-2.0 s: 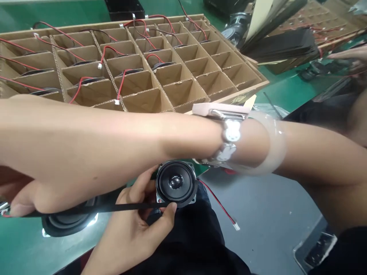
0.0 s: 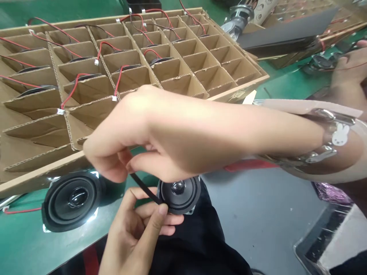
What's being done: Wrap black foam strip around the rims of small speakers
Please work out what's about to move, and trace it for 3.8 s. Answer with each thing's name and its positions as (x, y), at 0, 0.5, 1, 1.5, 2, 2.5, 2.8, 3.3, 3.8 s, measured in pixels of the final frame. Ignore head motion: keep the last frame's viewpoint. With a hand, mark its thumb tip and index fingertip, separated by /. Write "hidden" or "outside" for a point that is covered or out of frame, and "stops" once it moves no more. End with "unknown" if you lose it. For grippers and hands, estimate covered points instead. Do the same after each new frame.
small black speaker with red wire: (179, 189) (180, 191) (172, 182) (169, 180) (168, 185) (169, 193) (171, 197) (171, 203) (168, 201)
black foam strip: (146, 189) (145, 192) (141, 182) (140, 173) (144, 174) (144, 184) (150, 192) (152, 198) hidden
left hand: (171, 197)/(153, 175) (173, 206)/(160, 208) (163, 187)/(156, 185) (158, 185)/(156, 186) (146, 176)/(149, 176) (155, 188)/(152, 182) (154, 191)/(148, 187) (158, 194)/(158, 200) (157, 186)/(163, 181)

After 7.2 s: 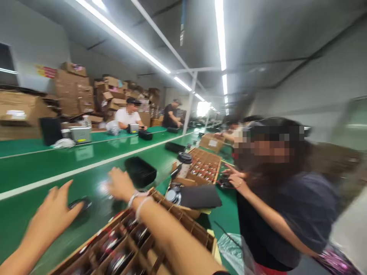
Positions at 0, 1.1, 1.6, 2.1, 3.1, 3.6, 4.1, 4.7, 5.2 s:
larger black speaker with foam rim: (80, 206) (114, 216) stops

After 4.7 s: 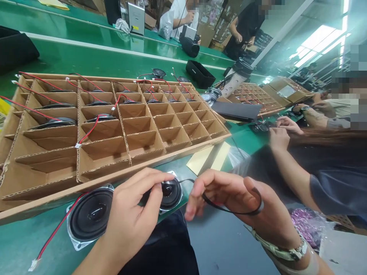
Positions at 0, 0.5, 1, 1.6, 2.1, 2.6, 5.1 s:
small speaker with silver frame: (169, 192) (169, 192) (169, 192) (169, 192) (169, 192) (169, 192) (177, 206)
black foam strip: (232, 212) (202, 210) (200, 179) (163, 208) (160, 207) (194, 166) (164, 168)
left hand: (158, 180)/(174, 181) (162, 187)/(162, 167) unknown
right hand: (245, 177)/(194, 197) (195, 238)/(175, 194) (192, 162)/(176, 181) (155, 197)/(159, 182) (155, 195)/(153, 177) unknown

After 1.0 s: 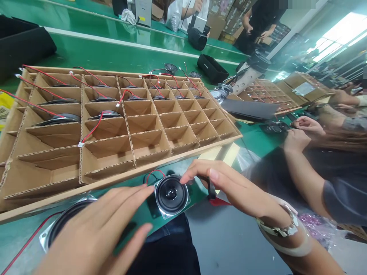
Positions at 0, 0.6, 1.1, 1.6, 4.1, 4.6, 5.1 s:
small speaker with silver frame: (171, 195) (171, 195) (171, 195) (171, 195) (190, 211) stops
black foam strip: (211, 187) (169, 217) (166, 216) (202, 168) (170, 172) (177, 170) (177, 169)
right hand: (203, 169)/(183, 185) (162, 210)/(165, 187) (162, 206)/(159, 181) unknown

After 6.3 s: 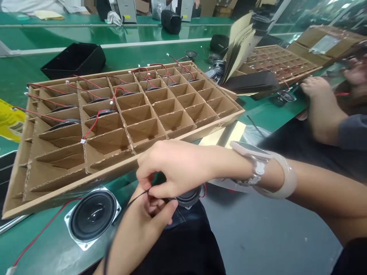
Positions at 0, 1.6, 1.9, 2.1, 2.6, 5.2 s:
small speaker with silver frame: (188, 195) hidden (188, 195) (189, 186) (189, 187) hidden
black foam strip: (127, 206) hidden (158, 185) (169, 172) (171, 165) (168, 183)

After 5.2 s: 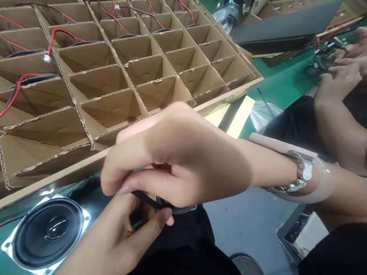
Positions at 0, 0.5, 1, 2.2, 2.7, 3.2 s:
small speaker with silver frame: hidden (177, 196) (177, 188) (178, 197) (179, 198) (186, 203)
black foam strip: (148, 200) (152, 198) (155, 183) (155, 196) (153, 191) (162, 202)
right hand: (122, 173)/(112, 189) (142, 169)/(132, 183) (158, 160)/(151, 173) (157, 177)/(146, 189) (156, 178)/(148, 192) (162, 190)/(140, 201)

